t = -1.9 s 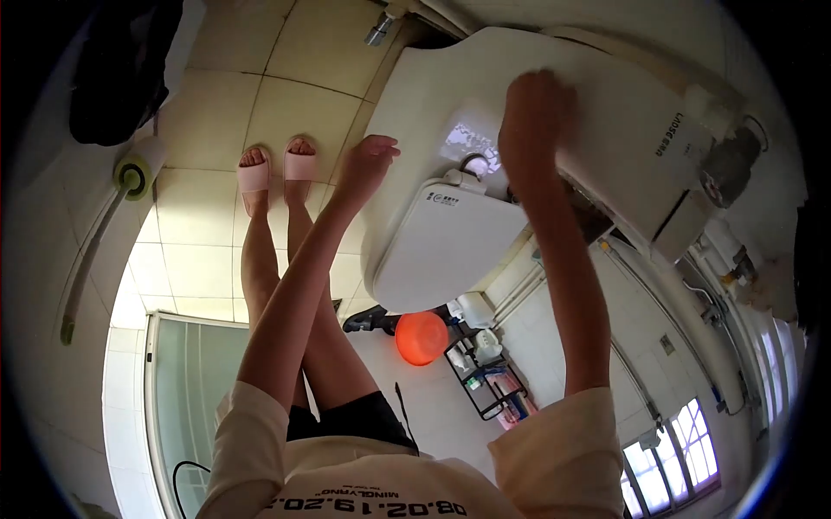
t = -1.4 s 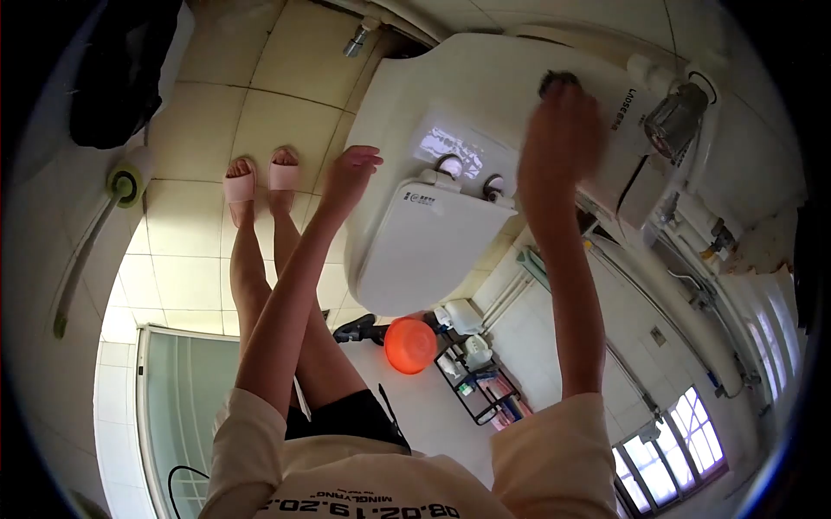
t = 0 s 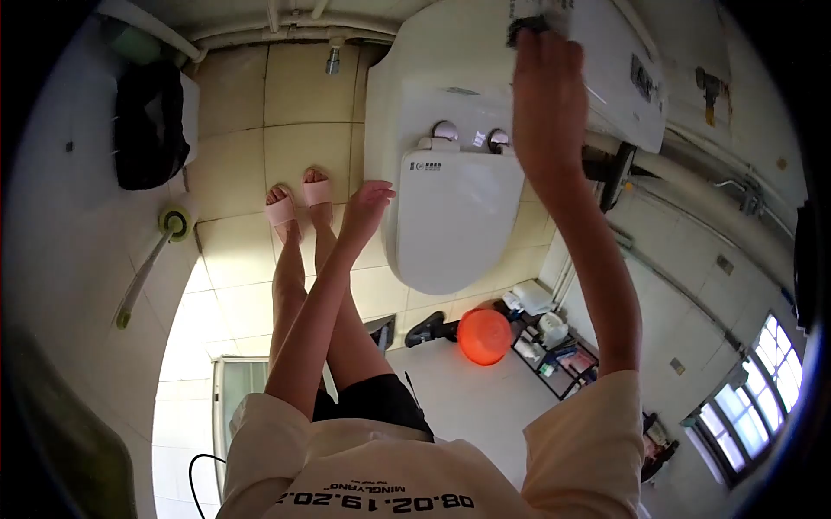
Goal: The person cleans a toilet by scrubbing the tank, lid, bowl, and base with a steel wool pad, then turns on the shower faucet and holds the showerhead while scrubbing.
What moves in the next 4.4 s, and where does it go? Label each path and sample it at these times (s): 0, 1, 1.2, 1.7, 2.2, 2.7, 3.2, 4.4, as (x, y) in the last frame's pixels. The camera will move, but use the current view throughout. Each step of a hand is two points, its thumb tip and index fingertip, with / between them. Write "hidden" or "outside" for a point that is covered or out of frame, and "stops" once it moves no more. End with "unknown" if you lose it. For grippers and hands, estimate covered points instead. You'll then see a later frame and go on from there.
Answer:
gray steel wool pad: (527, 31) (423, 190) (447, 255) (438, 277) (424, 318) (358, 288) (334, 225) (385, 165)
left hand: (384, 195)/(389, 185) (385, 237)/(385, 232) (392, 243)/(392, 237) (406, 281)/(416, 266) (346, 292)/(357, 279) (316, 280)/(320, 265) (312, 214)/(318, 201) (316, 193)/(318, 185)
right hand: (531, 70)/(532, 47) (426, 201)/(427, 191) (449, 263)/(449, 256) (433, 286)/(441, 279) (424, 318)/(429, 318) (361, 297)/(368, 288) (334, 232)/(341, 222) (382, 180)/(385, 168)

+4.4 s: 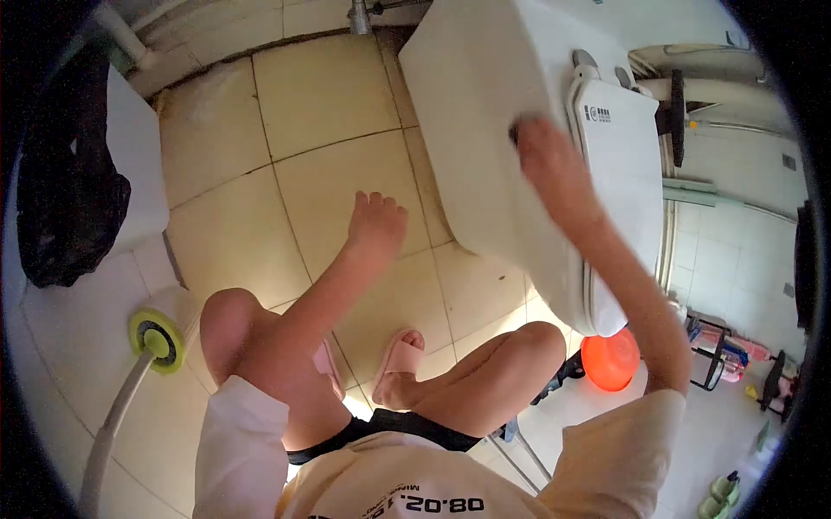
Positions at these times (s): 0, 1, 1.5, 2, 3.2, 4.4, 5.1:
gray steel wool pad: (519, 131) (451, 5) (434, 55) (414, 55) (436, 36) (491, 233) (467, 281)
left hand: (392, 230)/(391, 217) (392, 243)/(393, 230) (382, 236)/(388, 207) (383, 176)/(386, 140) (384, 185)/(386, 154) (441, 219)/(450, 191) (545, 279)/(567, 278)
right hand: (523, 158)/(521, 137) (444, 30)/(444, 26) (408, 52)/(411, 44) (403, 65)/(402, 54) (416, 53)/(418, 46) (476, 252)/(478, 242) (465, 295)/(467, 293)

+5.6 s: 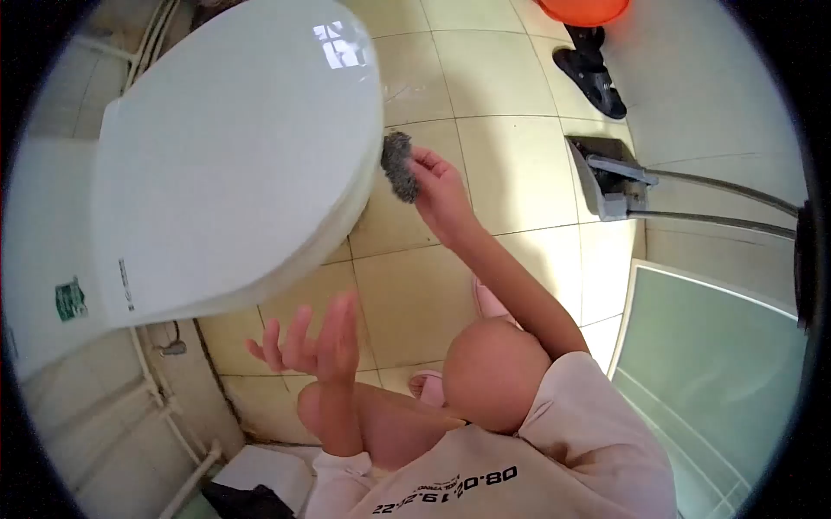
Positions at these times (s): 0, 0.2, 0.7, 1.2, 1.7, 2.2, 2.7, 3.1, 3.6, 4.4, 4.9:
gray steel wool pad: (399, 166) (391, 147) (377, 78) (350, 126) (346, 119) (338, 122) (354, 182) (358, 156) (358, 215) (315, 254) (361, 173)
left hand: (346, 299)/(341, 311) (353, 273)/(352, 280) (349, 241)/(350, 247) (410, 223)/(426, 207) (407, 248)/(414, 236) (397, 261)/(403, 251) (392, 274)/(393, 265) (399, 275)/(402, 267) (398, 281)/(399, 271) (394, 294)/(387, 285) (392, 288)/(391, 275)
right hand: (408, 162)/(400, 151) (403, 137)/(405, 127) (379, 90)/(386, 81) (353, 128)/(359, 122) (349, 119)/(350, 115) (339, 122)/(341, 121) (356, 183)/(362, 179) (361, 151)/(363, 151) (358, 217)/(362, 214) (318, 255)/(316, 256) (361, 166)/(358, 167)

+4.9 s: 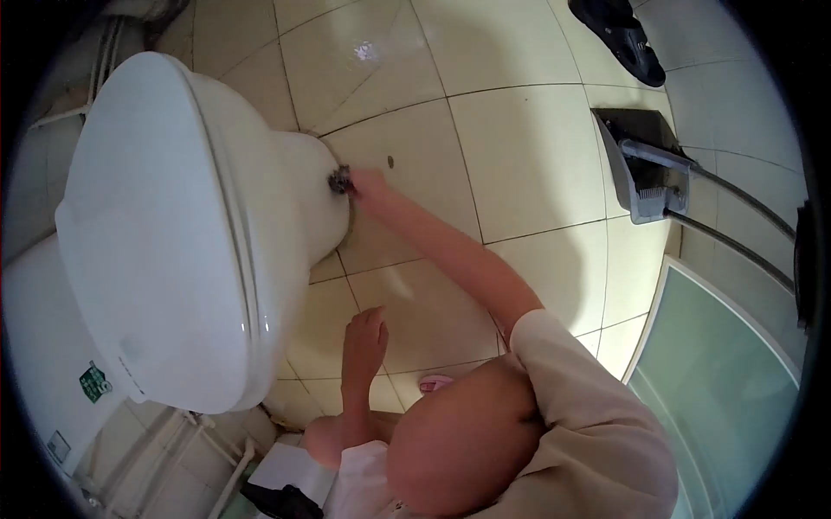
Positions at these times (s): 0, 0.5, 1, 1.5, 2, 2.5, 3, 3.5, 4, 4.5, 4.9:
gray steel wool pad: (341, 180) (404, 195) hidden hidden hidden hidden hidden hidden hidden hidden hidden
left hand: (383, 324)/(381, 309) (390, 391)/(385, 358) unknown
right hand: (339, 173)/(337, 173) (416, 189)/(388, 186) unknown

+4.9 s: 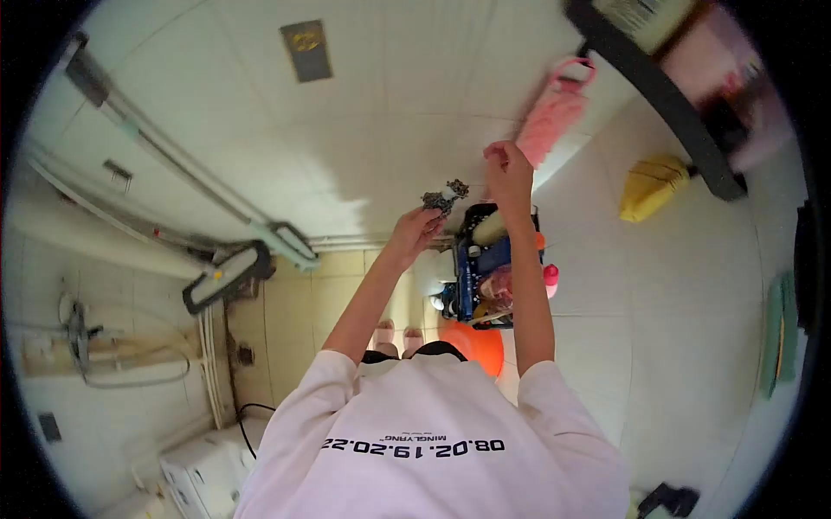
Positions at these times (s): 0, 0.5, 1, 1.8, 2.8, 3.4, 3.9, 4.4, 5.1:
gray steel wool pad: (444, 197) (300, 302) (266, 430) (285, 430) (262, 435) (241, 438) (248, 439) (249, 441) (270, 446)
left hand: (435, 210)/(438, 212) (294, 314)/(301, 307) (263, 438)/(261, 434) (254, 440)/(254, 436) (241, 436)/(241, 432) (235, 441)/(235, 438) (237, 439)/(238, 436) (238, 436)/(238, 432) (240, 446)/(239, 439)
right hand: (492, 152)/(491, 151) (301, 282)/(299, 293) (267, 425)/(267, 426) (283, 432)/(286, 431) (265, 435)/(266, 434) (245, 438)/(244, 436) (252, 438)/(250, 436) (256, 440)/(254, 439) (274, 444)/(273, 443)

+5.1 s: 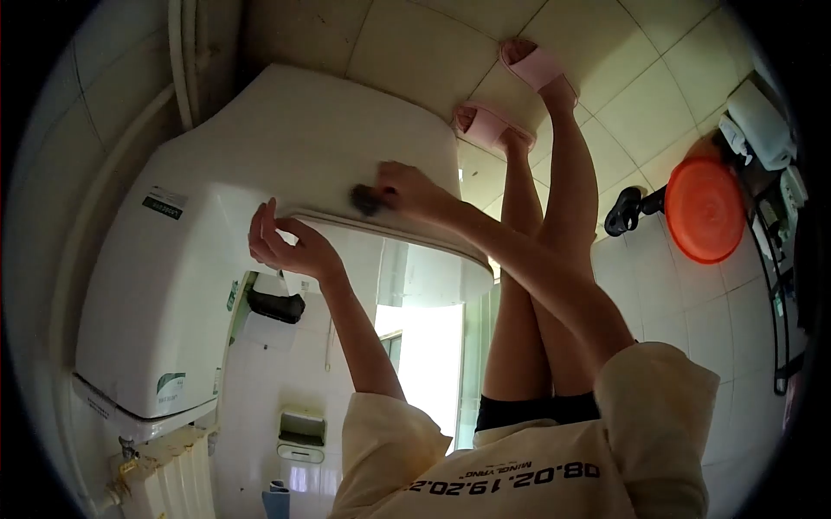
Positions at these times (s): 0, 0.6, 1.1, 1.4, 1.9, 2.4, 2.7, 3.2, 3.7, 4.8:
gray steel wool pad: (367, 200) (374, 196) (342, 187) (316, 182) (346, 185) (332, 176) (375, 192) (330, 187) (323, 189) (368, 175)
left hand: (276, 222)/(272, 199) (295, 219)/(275, 205) (298, 212)/(282, 198) (299, 212)/(284, 197) (298, 209)/(285, 196) (297, 209)/(288, 195) (299, 211)/(291, 196) (301, 209)/(289, 194) (299, 209)/(286, 193) (298, 216)/(280, 197)
right hand: (382, 195)/(380, 192) (390, 194)/(385, 191) (354, 186)/(341, 179) (329, 189)/(322, 187) (348, 194)/(346, 187) (334, 179)/(335, 175) (375, 190)/(372, 185) (333, 189)/(329, 186) (328, 190)/(321, 187) (372, 178)/(373, 173)

